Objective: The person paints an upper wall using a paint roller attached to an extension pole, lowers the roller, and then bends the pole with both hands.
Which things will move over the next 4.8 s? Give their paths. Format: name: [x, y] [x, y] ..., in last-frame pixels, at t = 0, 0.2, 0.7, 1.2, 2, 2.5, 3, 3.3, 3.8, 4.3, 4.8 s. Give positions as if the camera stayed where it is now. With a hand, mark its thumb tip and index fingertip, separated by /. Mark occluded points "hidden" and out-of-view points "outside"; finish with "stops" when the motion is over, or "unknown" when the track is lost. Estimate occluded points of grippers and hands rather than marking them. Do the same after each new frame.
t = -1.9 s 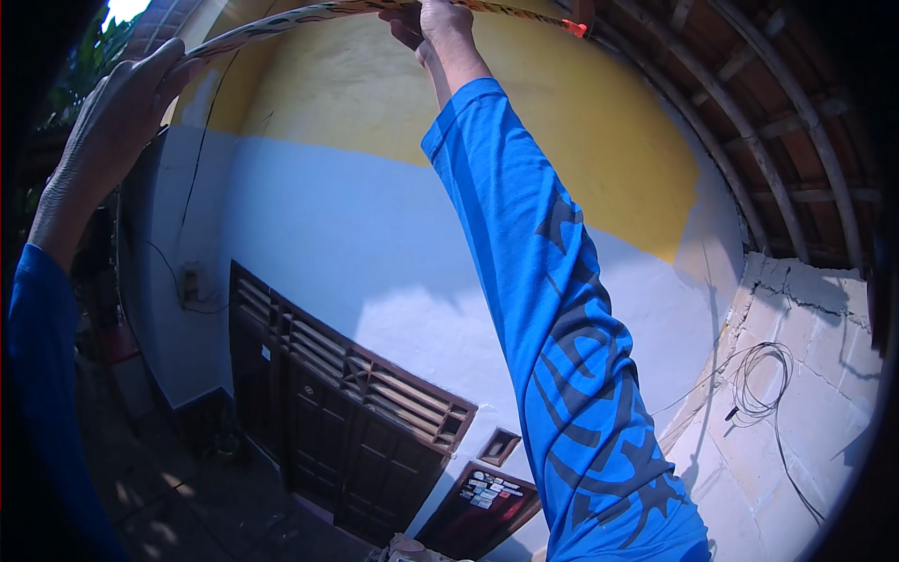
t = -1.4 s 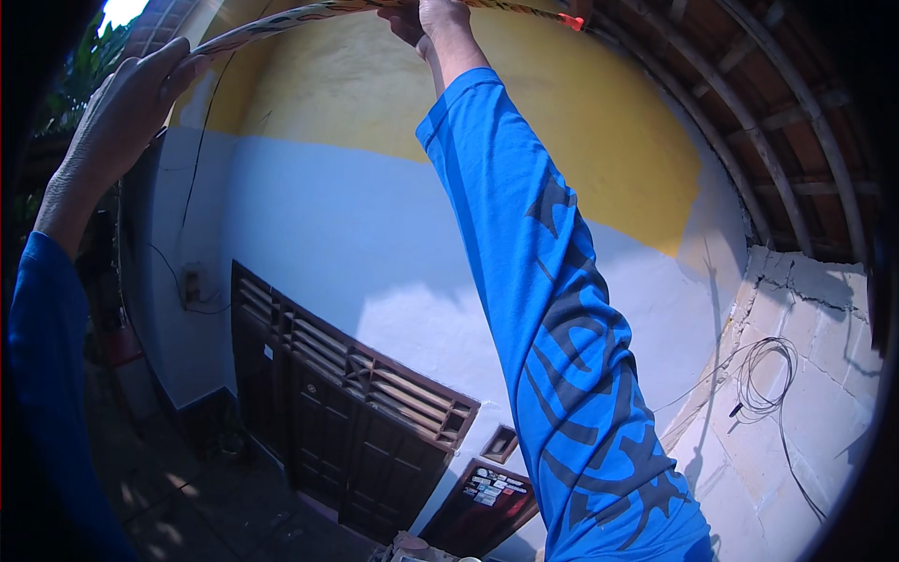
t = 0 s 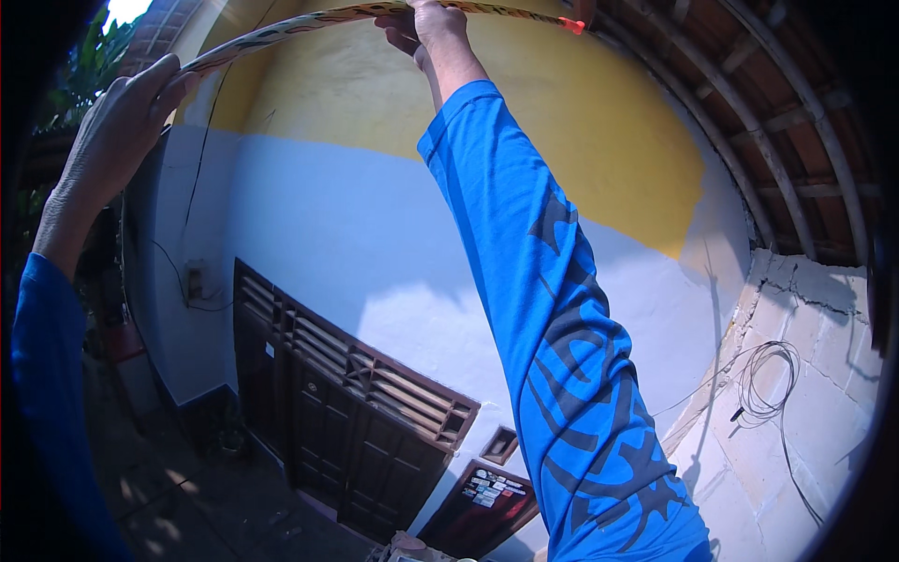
paint roller on patterned extension pole: [377, 10] [379, 13] [385, 13] [367, 19] [377, 22] [364, 26] [387, 24] [384, 20] [394, 18] [389, 26] [383, 31]
left hand: [186, 79]/[174, 75] [206, 69]/[192, 63] [203, 79]/[187, 84] [169, 105]/[156, 109] [181, 101]/[171, 96] [173, 102]/[162, 104] [189, 98]/[176, 100] [182, 97]/[168, 96] [193, 92]/[182, 88] [185, 109]/[174, 104] [184, 110]/[173, 107]
right hand: outside outside outside/[408, 3] outside/[395, 9] [410, 5]/[404, 14] [399, 8]/[403, 15] [416, 8]/[414, 17] [416, 5]/[408, 15] [423, 4]/[417, 13] [420, 13]/[414, 22] [413, 16]/[409, 24]

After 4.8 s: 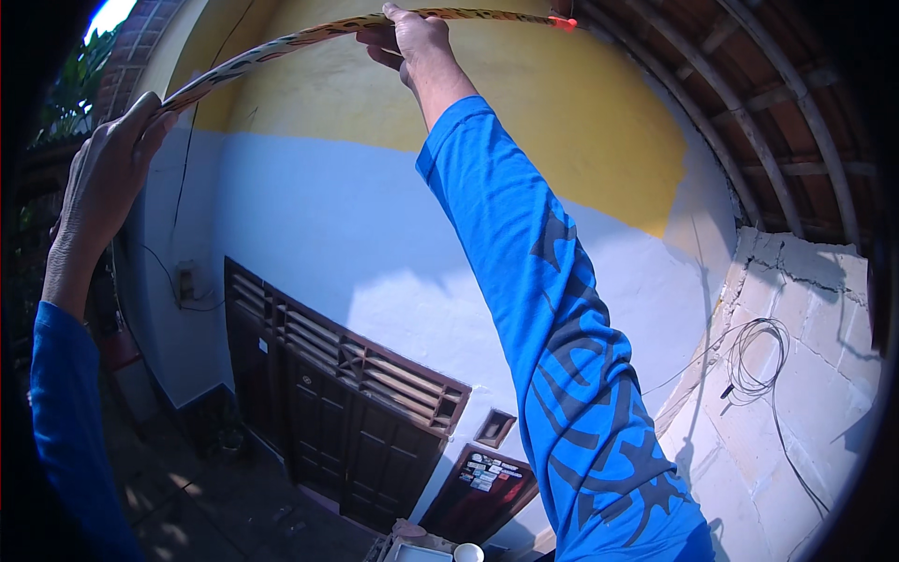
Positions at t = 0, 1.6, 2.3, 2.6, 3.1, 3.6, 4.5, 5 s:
paint roller on patterned extension pole: [357, 24] [365, 34] [329, 62] [326, 51] [372, 19] [333, 47] [362, 34] [329, 45]
left hand: [165, 114]/[154, 112] [173, 134]/[164, 127] [141, 188]/[133, 171] [136, 175]/[130, 160] [186, 112]/[175, 106] [150, 161]/[142, 155] [183, 140]/[171, 136] [144, 162]/[137, 153]
right hand: [388, 7]/[384, 15] [396, 16]/[391, 26] [354, 40]/[353, 52] [351, 31]/[350, 41] [403, 3]/[401, 13] [362, 28]/[361, 38] [391, 16]/[392, 26] [354, 24]/[353, 34]

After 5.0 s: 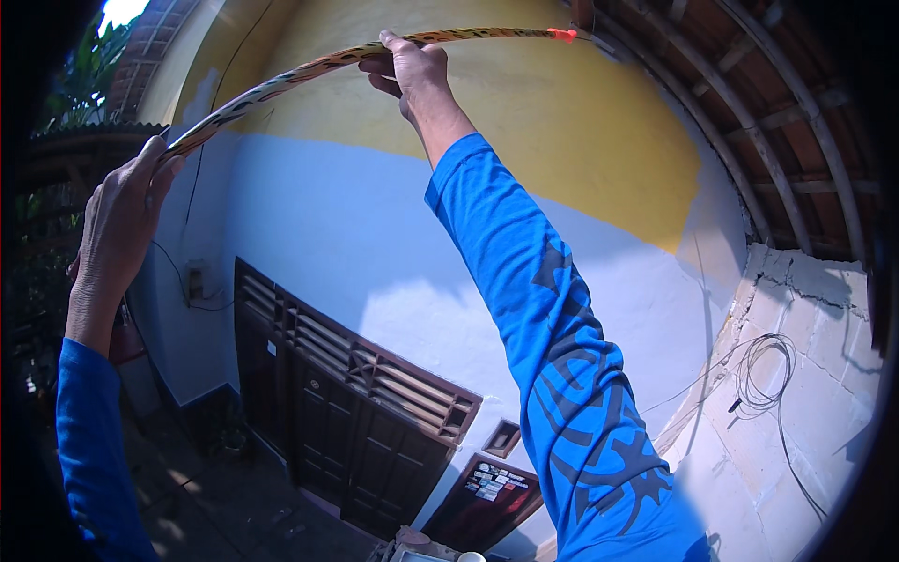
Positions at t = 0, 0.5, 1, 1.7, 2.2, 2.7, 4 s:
paint roller on patterned extension pole: [360, 53] [375, 46] [383, 45] [401, 32] [363, 69] [361, 92] [413, 78]
left hand: [168, 160]/[160, 150] [197, 137]/[185, 133] [213, 127]/[198, 129] [222, 111]/[208, 114] [184, 178]/[173, 177] [171, 221]/[160, 221] [222, 190]/[201, 197]
right hand: [384, 33]/[382, 43] [402, 28]/[401, 36] [414, 25]/[412, 35] [423, 17]/[419, 24] [388, 49]/[387, 57] [385, 70]/[382, 81] [438, 59]/[430, 71]

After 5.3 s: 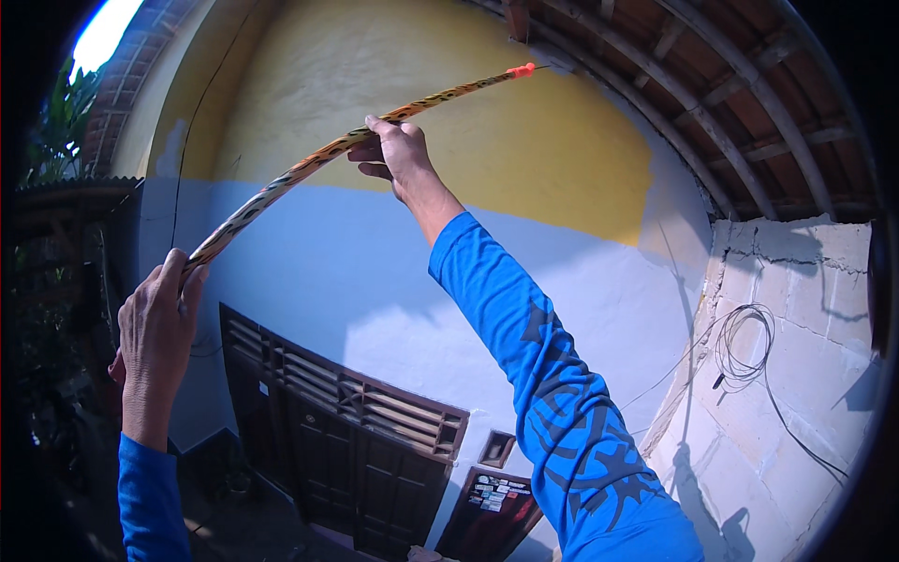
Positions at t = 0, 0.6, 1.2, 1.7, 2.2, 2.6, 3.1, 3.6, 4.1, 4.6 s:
paint roller on patterned extension pole: [350, 139] [340, 164] [340, 171] [361, 124] [369, 123] [337, 168] [376, 124] [366, 147] [336, 185] [344, 187]
left hand: [196, 271]/[180, 277] [192, 308]/[174, 327] [193, 307]/[176, 323] [212, 241]/[189, 259] [221, 235]/[196, 256] [188, 295]/[173, 311] [228, 236]/[203, 261] [222, 269]/[199, 290] [192, 328]/[176, 338] [201, 323]/[185, 333]
right hand: [370, 118]/[364, 130] [361, 138]/[361, 148] [359, 145]/[360, 155] [383, 102]/[379, 113] [389, 102]/[385, 111] [357, 142]/[358, 154] [396, 102]/[392, 113] [386, 121]/[382, 133] [355, 158]/[353, 169] [362, 160]/[362, 171]

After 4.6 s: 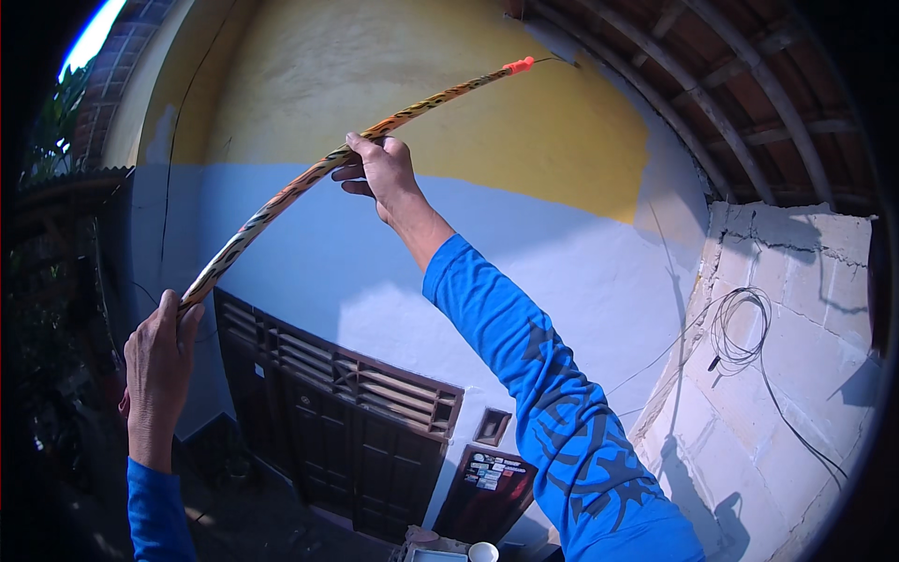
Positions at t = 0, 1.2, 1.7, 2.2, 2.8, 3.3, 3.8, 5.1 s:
paint roller on patterned extension pole: [333, 160] [345, 146] [378, 112] [365, 130] [339, 165] [342, 173] [370, 150] [360, 177]
left hand: [190, 305]/[174, 316] [193, 290]/[175, 306] [226, 239]/[202, 263] [221, 265]/[198, 286] [197, 316]/[181, 328] [198, 326]/[183, 340] [221, 294]/[205, 307] [219, 330]/[200, 343]
right hand: [352, 133]/[352, 145] [367, 120]/[364, 133] [397, 90]/[390, 102] [389, 104]/[384, 117] [358, 136]/[358, 149] [360, 144]/[360, 158] [390, 123]/[386, 136] [379, 150]/[377, 164]

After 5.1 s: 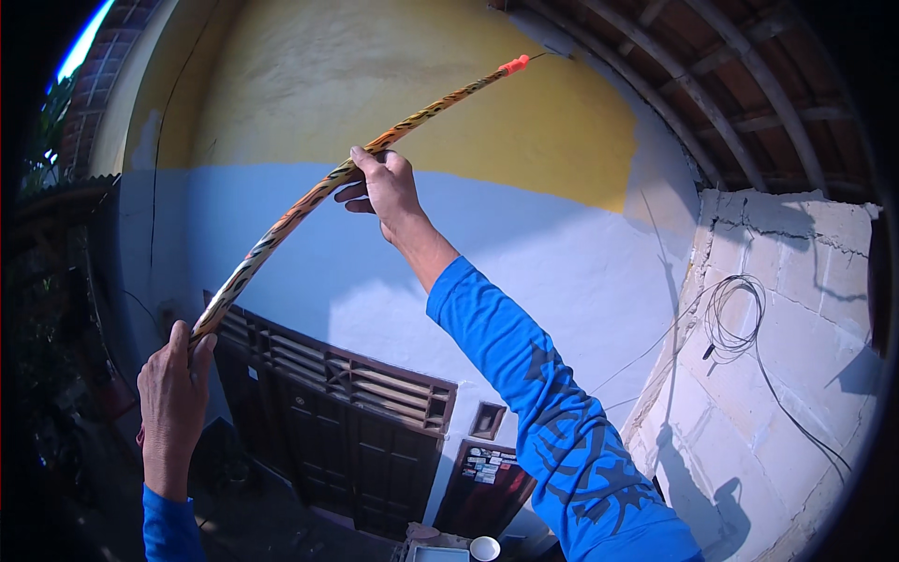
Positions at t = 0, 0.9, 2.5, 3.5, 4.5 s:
paint roller on patterned extension pole: [339, 174] [371, 126] [379, 129] [355, 191] [356, 179]
left hand: [203, 337]/[186, 352] [229, 276]/[206, 299] [230, 282]/[205, 302] unknown
right hand: [359, 146]/[357, 161] [394, 100]/[386, 117] [402, 101]/[393, 117] [371, 163]/[370, 177] [375, 150]/[372, 164]

